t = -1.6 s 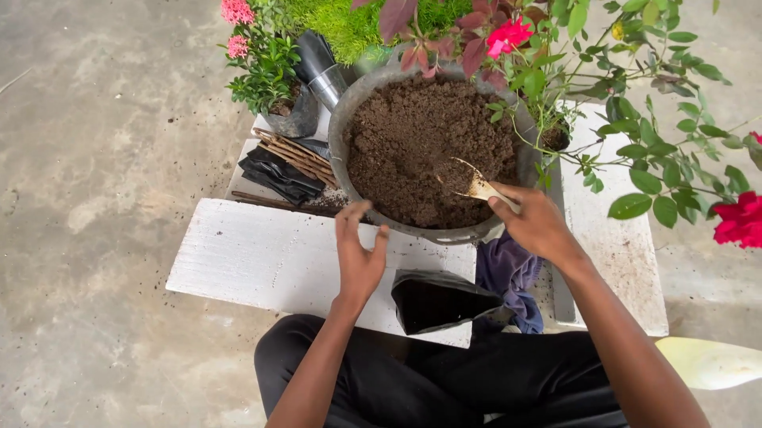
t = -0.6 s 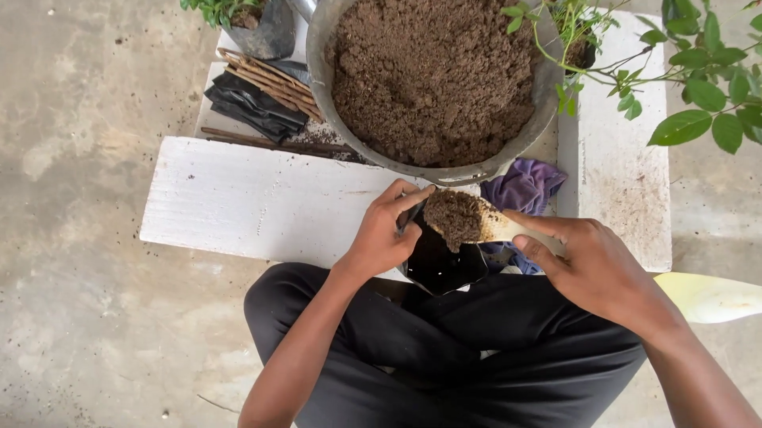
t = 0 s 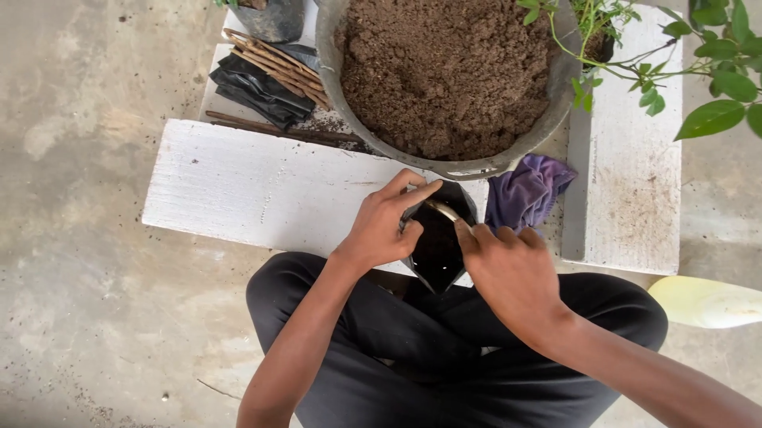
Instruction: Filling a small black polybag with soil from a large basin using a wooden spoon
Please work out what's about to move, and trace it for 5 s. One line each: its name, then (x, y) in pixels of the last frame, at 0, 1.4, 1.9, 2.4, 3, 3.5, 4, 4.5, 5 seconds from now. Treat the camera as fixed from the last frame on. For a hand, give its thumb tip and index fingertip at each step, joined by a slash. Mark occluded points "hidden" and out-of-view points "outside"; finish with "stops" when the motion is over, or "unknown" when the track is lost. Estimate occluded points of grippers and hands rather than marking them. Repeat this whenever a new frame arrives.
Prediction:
wooden spoon: (450, 214) (475, 251) (467, 235) (517, 204) (410, 122) (405, 122) (390, 99) (435, 74) (515, 123)
small open black polybag: (437, 239) (454, 238) (456, 242) (459, 263) stops
left hand: (409, 224)/(446, 182) (403, 223)/(451, 196) (407, 229)/(453, 209) (404, 193)/(421, 169) (381, 154)/(338, 130) (377, 149)/(327, 115) (373, 144)/(321, 113) (375, 145)/(325, 115) (447, 265)/(447, 236)
right hand: (490, 232)/(460, 217) (510, 257)/(490, 265) (492, 241)/(486, 245) (566, 209)/(578, 206) (422, 123)/(430, 131) (421, 138)/(420, 146) (417, 93)/(418, 110) (470, 77)/(461, 68) (552, 136)/(543, 113)

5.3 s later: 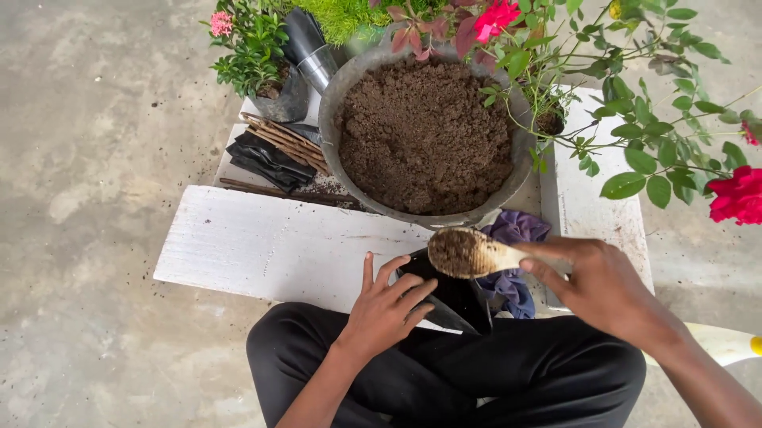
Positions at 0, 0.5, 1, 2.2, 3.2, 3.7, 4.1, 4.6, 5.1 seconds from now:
wooden spoon: (494, 256) (463, 268) (453, 298) (389, 151) (397, 169) (457, 165) (488, 253) (447, 282) (453, 296)
small open black polybag: (449, 295) (441, 292) stops
left hand: (431, 306)/(435, 281) (409, 322)/(414, 321) (411, 324)/(410, 327) (351, 196)/(334, 187) (350, 198)/(330, 189) (384, 220)/(366, 196) (424, 291)/(430, 271) (406, 280)/(411, 266) (405, 279)/(410, 273)
right hand: (530, 268)/(520, 250) (506, 293)/(489, 266) (493, 309)/(477, 294) (408, 165)/(414, 173) (413, 167)/(408, 166) (479, 176)/(466, 157) (515, 267)/(498, 242) (491, 309)/(467, 276) (489, 305)/(474, 282)

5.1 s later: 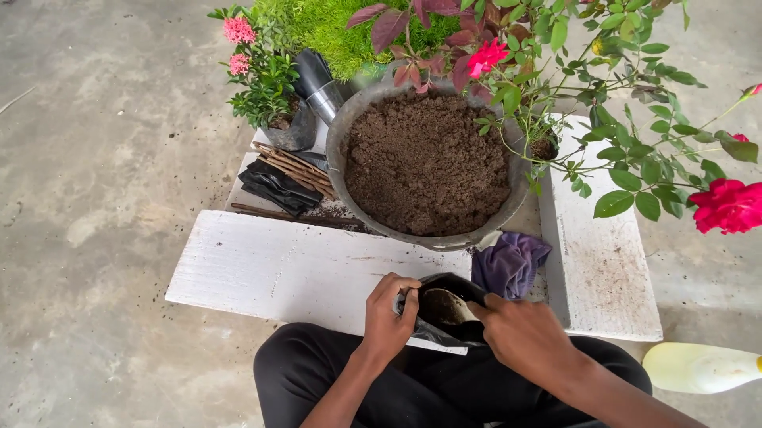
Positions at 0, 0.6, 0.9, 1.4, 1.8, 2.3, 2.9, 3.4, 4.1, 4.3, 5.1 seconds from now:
wooden spoon: (461, 311) (483, 221) (423, 179) (404, 174) (416, 180) (475, 207) (477, 305) (453, 318) (469, 263) (439, 199) (397, 166)
small open black polybag: (446, 310) (449, 311) (449, 310) (449, 310) (449, 310) (449, 310) (452, 312) (439, 309) (433, 310) (412, 291) (414, 279)
left hand: (414, 294)/(419, 288) (409, 284)/(408, 269) (382, 217)/(356, 192) (399, 221)/(348, 190) (401, 218)/(362, 188) (423, 289)/(418, 277) (424, 339)/(427, 339) (417, 303)/(412, 280) (393, 276)/(397, 270) (390, 251)/(393, 248) (377, 204)/(349, 179)
right hand: (496, 320)/(481, 297) (511, 229)/(508, 219) (443, 188)/(444, 175) (419, 178)/(428, 181) (435, 184)/(430, 176) (498, 216)/(492, 202) (504, 314)/(487, 290) (479, 324)/(474, 314) (501, 273)/(487, 253) (470, 207)/(466, 205) (414, 170)/(422, 174)

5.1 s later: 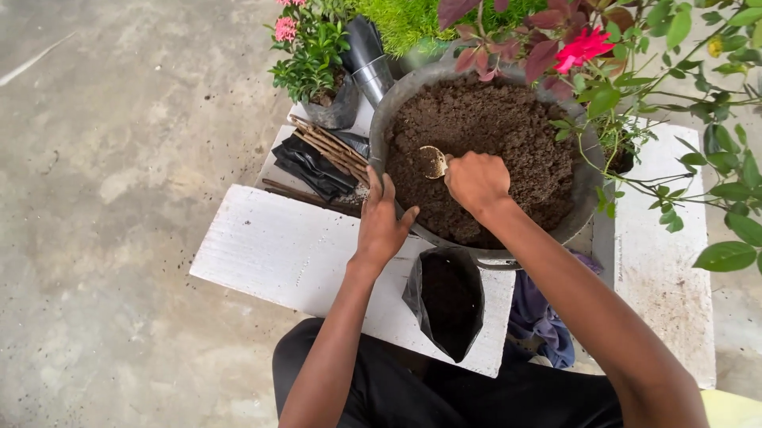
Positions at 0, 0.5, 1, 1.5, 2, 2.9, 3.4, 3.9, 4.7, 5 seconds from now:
wooden spoon: (439, 164) (441, 188) (494, 185) (492, 188) (499, 193) (486, 309) (469, 314) (466, 312) (478, 341) (482, 330)
small open black polybag: (445, 302) (445, 302) (445, 302) (445, 302) (445, 302) (455, 300) (458, 302) (457, 309) (457, 327) (460, 321)
left hand: (414, 206)/(386, 175) (385, 200)/(369, 174) (389, 195)/(365, 168) (394, 207)/(376, 192) (445, 221)/(407, 210) (417, 299)/(418, 272) (428, 307)/(430, 272) (428, 312)/(438, 280) (438, 299)/(437, 275) (433, 297)/(439, 267)
right hand: (459, 171)/(466, 176) (455, 190)/(457, 182) (516, 196)/(514, 186) (517, 197)/(510, 185) (519, 209)/(513, 195) (512, 328)/(501, 317) (497, 327)/(496, 340) (495, 325)/(490, 339) (500, 341)/(507, 353) (503, 322)/(514, 337)

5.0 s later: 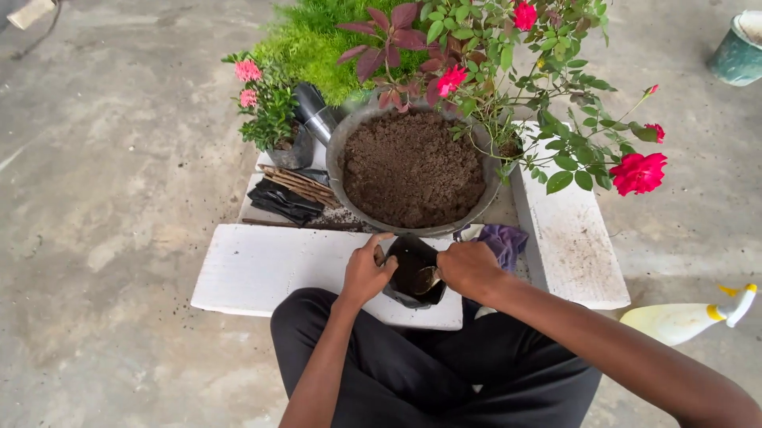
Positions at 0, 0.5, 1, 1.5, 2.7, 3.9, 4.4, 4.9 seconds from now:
wooden spoon: (432, 277) (426, 273) (454, 224) (429, 189) (420, 264) (430, 262) (434, 163) (417, 184)
left hand: (391, 260)/(392, 238) (384, 259)/(396, 241) (364, 218)/(370, 209) (370, 222)/(347, 203) (391, 271)/(400, 252) (390, 253)/(391, 238) (361, 191)/(354, 177) (362, 196)/(356, 183)
right hand: (445, 267)/(456, 276) (434, 268)/(446, 276) (470, 217)/(476, 222) (443, 191)/(454, 200) (442, 270)/(439, 271) (446, 268)/(448, 264) (449, 171)/(448, 170) (431, 186)/(439, 193)

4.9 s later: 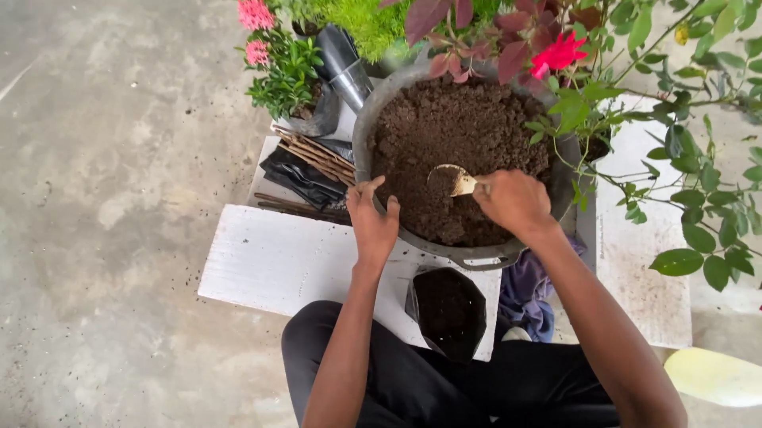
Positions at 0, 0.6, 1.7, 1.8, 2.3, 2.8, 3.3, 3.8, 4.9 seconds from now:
wooden spoon: (464, 184) (499, 248) (468, 304) (469, 299) (490, 298) (460, 289) (478, 201) (457, 203) (460, 200)
left hand: (390, 197)/(383, 177) (436, 287)/(423, 259) (424, 276)/(429, 272) (425, 277)/(429, 271) (424, 277)/(424, 274) (421, 269)/(420, 267) (400, 244)/(402, 240) (402, 240)/(402, 226) (400, 240)/(392, 219)
right hand: (483, 191)/(491, 200) (527, 255)/(518, 239) (505, 315)/(496, 301) (506, 309)/(491, 289) (525, 305)/(520, 291) (486, 297)/(486, 303) (501, 203)/(502, 199) (481, 220)/(472, 201) (479, 212)/(490, 213)

